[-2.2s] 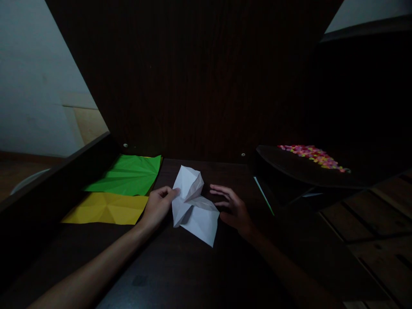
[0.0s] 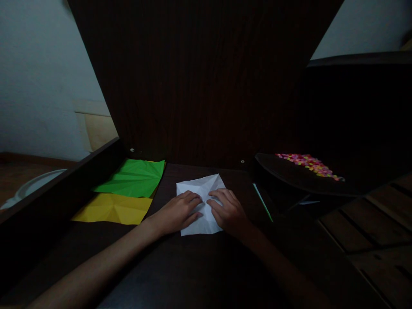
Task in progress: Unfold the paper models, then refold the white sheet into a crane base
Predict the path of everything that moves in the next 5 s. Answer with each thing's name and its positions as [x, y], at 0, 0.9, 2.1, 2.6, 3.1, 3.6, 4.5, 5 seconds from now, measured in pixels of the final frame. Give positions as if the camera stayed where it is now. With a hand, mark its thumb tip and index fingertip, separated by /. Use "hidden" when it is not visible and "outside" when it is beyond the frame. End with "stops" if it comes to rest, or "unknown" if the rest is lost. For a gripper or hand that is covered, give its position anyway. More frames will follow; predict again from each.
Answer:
white origami paper sheet: [203, 204] [204, 210] [122, 179] [134, 180] stops
left hand: [200, 215]/[205, 205] [196, 262]/[208, 219] [126, 146]/[123, 151] [133, 152]/[136, 151] [156, 178]/[152, 168] [160, 181]/[152, 168] [183, 193]/[184, 178] [185, 217]/[192, 196]
right hand: [214, 205]/[205, 206] [203, 200]/[199, 187] [228, 181]/[219, 181] [225, 182]/[217, 184] [222, 185]/[214, 188] [219, 188]/[213, 192] [221, 195]/[218, 182] [202, 212]/[199, 195]

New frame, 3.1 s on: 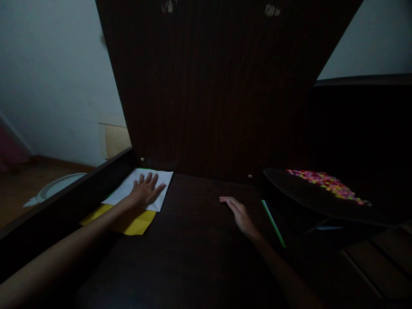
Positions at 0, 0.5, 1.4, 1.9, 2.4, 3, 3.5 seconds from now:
left hand: [163, 188]/[160, 177] [165, 191]/[159, 177] [187, 205]/[189, 189] [188, 231]/[196, 209] stops
right hand: [228, 199]/[220, 202] [224, 203]/[218, 206] [226, 210]/[223, 196] [205, 228]/[203, 209] stops

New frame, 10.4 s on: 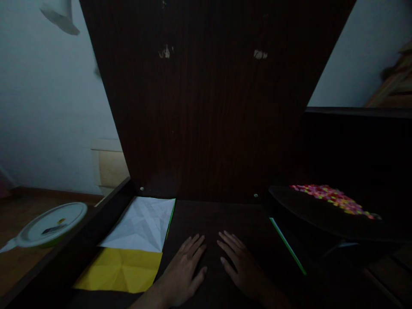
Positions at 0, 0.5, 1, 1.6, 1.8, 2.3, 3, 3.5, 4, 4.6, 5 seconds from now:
left hand: [203, 269]/[209, 246] [203, 269]/[210, 246] [203, 269]/[210, 246] [203, 269]/[210, 246] [202, 269]/[209, 246] [203, 269]/[209, 245] [203, 268]/[209, 246] [203, 269]/[210, 246] [203, 269]/[210, 246] [189, 245]/[194, 233] [164, 228]/[162, 214]

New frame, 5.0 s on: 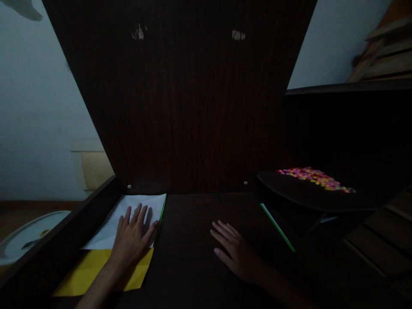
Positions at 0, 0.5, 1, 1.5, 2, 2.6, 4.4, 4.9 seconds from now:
left hand: [154, 224]/[152, 211] [158, 228]/[146, 212] [156, 229]/[152, 217] [152, 226]/[148, 214] [152, 225]/[148, 212] [154, 226]/[146, 211] [156, 227]/[154, 232] [150, 235]/[154, 244]

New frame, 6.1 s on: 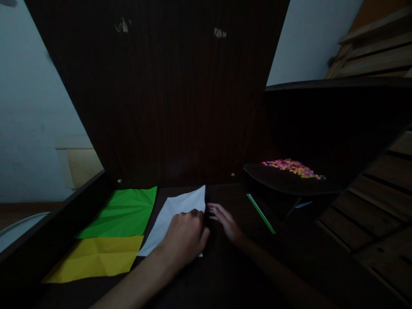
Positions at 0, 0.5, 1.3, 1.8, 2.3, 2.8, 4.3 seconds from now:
white origami paper sheet: [176, 221] [191, 231] [192, 226] stops
left hand: [202, 226]/[200, 227] [203, 248]/[204, 227] [195, 253]/[198, 227] [193, 256]/[198, 232] [195, 258]/[197, 233] [188, 260]/[196, 239] unknown
right hand: [214, 208]/[206, 206] [217, 208]/[219, 199] [199, 233]/[197, 212] stops

